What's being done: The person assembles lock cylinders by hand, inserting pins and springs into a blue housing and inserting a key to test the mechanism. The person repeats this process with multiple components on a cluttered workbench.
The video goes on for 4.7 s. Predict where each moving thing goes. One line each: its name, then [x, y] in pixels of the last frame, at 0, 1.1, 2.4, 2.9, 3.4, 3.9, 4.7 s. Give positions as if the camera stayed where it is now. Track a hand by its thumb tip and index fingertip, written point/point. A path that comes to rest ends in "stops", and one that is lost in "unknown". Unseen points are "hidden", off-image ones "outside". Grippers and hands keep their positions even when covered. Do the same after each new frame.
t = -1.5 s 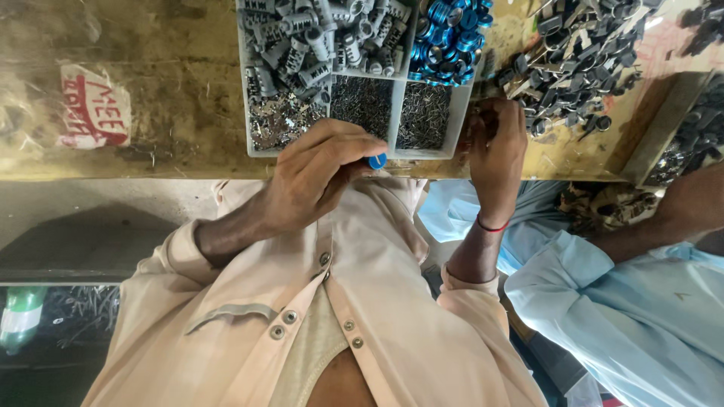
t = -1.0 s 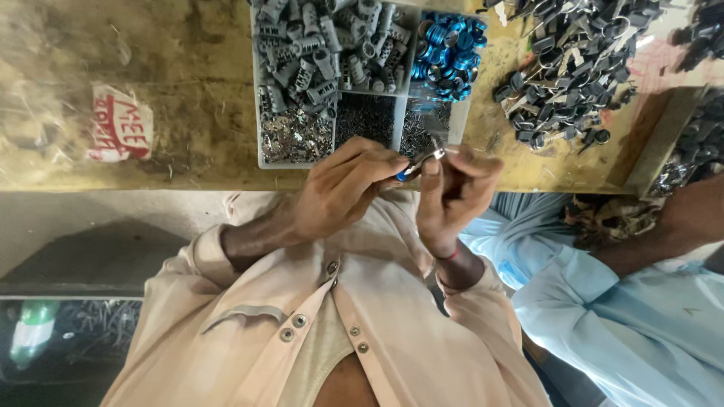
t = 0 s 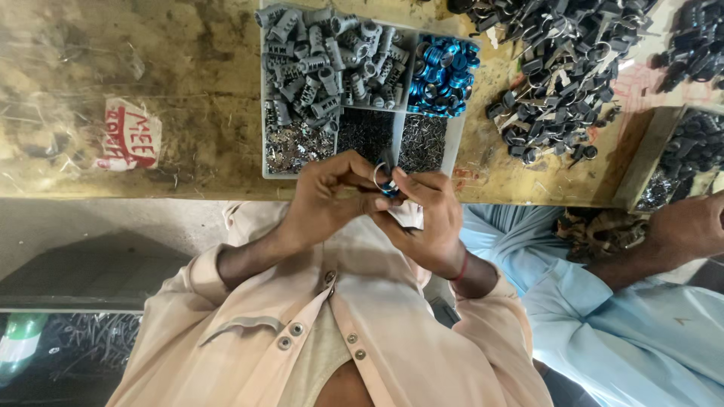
left hand: [379, 200]/[373, 183] [301, 164]/[297, 159] [367, 168]/[367, 160] [359, 175]/[361, 166] [372, 168]/[374, 166] [390, 167]/[392, 161] [432, 161]/[438, 149]
right hand: [372, 203]/[397, 167] [364, 165]/[370, 156] [382, 158]/[381, 147] [418, 154]/[422, 149] [391, 176]/[397, 170] [407, 173]/[412, 166] [443, 165]/[456, 160]

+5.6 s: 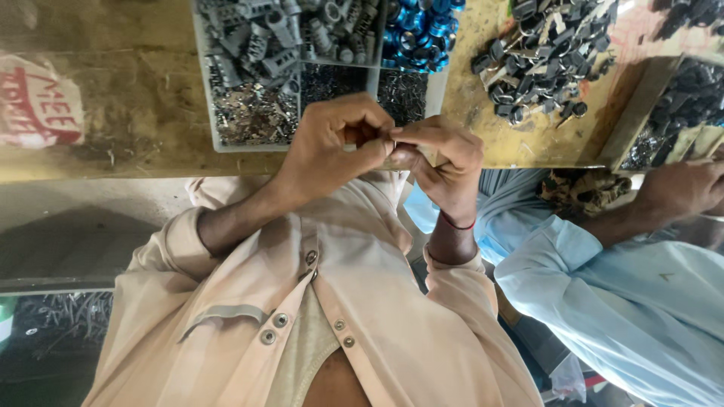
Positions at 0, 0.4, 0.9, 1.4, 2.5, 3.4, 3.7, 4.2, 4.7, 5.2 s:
grey lock cylinder: hidden hidden [351, 144] [349, 150] [348, 136] [353, 149] [347, 168] [343, 156] [349, 158] [344, 168]
blue metal cap: hidden hidden hidden hidden hidden [360, 148] [352, 168] [352, 158] [357, 161] [350, 168]
black-headed keys on a ring: hidden hidden hidden hidden hidden hidden hidden [482, 71] [447, 156] [449, 137]
left hand: [386, 142]/[387, 141] [328, 175]/[330, 171] [330, 152]/[325, 152] [332, 157]/[321, 156] [338, 144]/[340, 139] [344, 174]/[342, 166] [354, 178]/[364, 154] [345, 164]/[352, 142] [350, 169]/[360, 147] [346, 183]/[349, 156]
right hand: [390, 153]/[400, 126] [330, 31]/[334, 16] [350, 145]/[341, 129] [372, 154]/[337, 133] [407, 29]/[424, 18] [372, 151]/[379, 139] [355, 163]/[365, 144] [470, 68]/[485, 44] [437, 149]/[440, 145] [349, 175]/[345, 120]

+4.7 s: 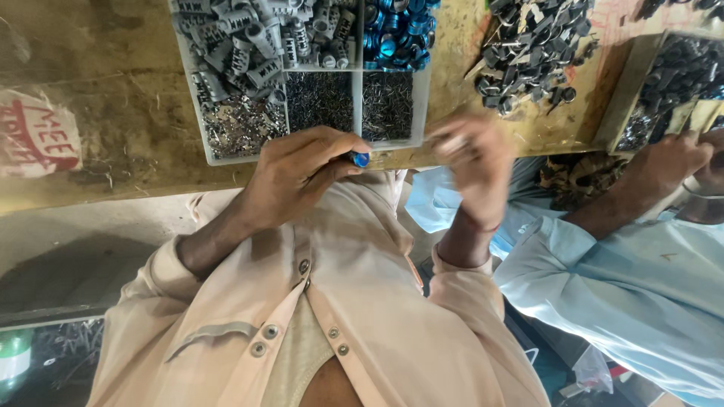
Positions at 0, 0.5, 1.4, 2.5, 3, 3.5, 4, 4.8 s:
grey lock cylinder: [353, 157] [349, 167] [444, 62] stops
blue metal cap: [361, 159] [354, 167] [446, 72] stops
black-headed keys on a ring: [450, 145] [450, 126] [449, 95] stops
left hand: [355, 167]/[363, 145] [351, 182]/[353, 155] [257, 139]/[250, 137] [327, 135]/[329, 122] [335, 136]/[336, 120] [324, 135]/[324, 124] [328, 134]/[324, 124] [325, 140]/[330, 135]
right hand: [439, 140]/[442, 135] [354, 174]/[347, 119] [333, 127]/[332, 118] [362, 126]/[353, 126] [358, 129]/[348, 131] [352, 120]/[347, 118] [346, 133]/[360, 111] [374, 126]/[375, 117]

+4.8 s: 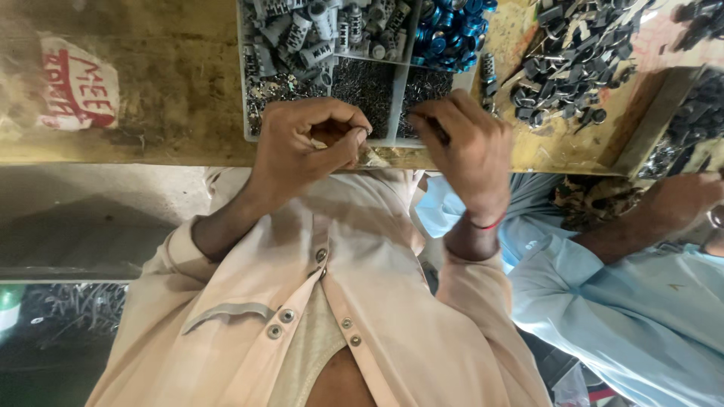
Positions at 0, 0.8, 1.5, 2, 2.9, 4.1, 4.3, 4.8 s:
left hand: [358, 131]/[364, 126] [368, 138]/[371, 130] [374, 137]/[383, 131] [365, 134]/[375, 129] [352, 153]/[358, 150] [346, 136]/[333, 138] [349, 134]/[335, 134] [349, 149]/[359, 143]
right hand: [406, 123]/[409, 114] [432, 116]/[437, 106] [401, 137]/[402, 138] [388, 141]/[398, 135] [361, 9]/outside [380, 138]/[359, 123] [376, 142]/[356, 121] [425, 43]/[438, 33]

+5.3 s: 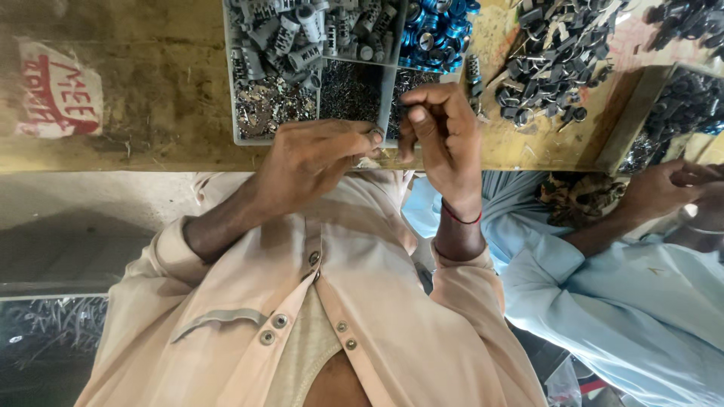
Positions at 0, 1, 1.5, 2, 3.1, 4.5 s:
grey lock cylinder: [474, 70] [474, 70] [474, 70] [418, 94] [408, 79] hidden
blue metal cap: [475, 80] [475, 80] [475, 80] [408, 97] [407, 65] hidden
black-headed keys on a ring: [478, 102] [478, 102] [478, 102] [435, 116] [400, 113] hidden
grey lock cylinder: [374, 137] [370, 149] [372, 155] [390, 147] [369, 128] hidden
blue metal cap: hidden [376, 145] [382, 159] [398, 150] [377, 131] hidden
left hand: [358, 151]/[367, 143] [354, 159]/[362, 142] [380, 168]/[383, 140] [396, 159]/[399, 130] [372, 139]/[375, 109] [284, 128]/[289, 111]
right hand: [415, 111]/[412, 101] [384, 148]/[392, 132] [475, 115]/[482, 99] [450, 125]/[484, 105] [371, 163]/[424, 120] [360, 120]/[366, 109]

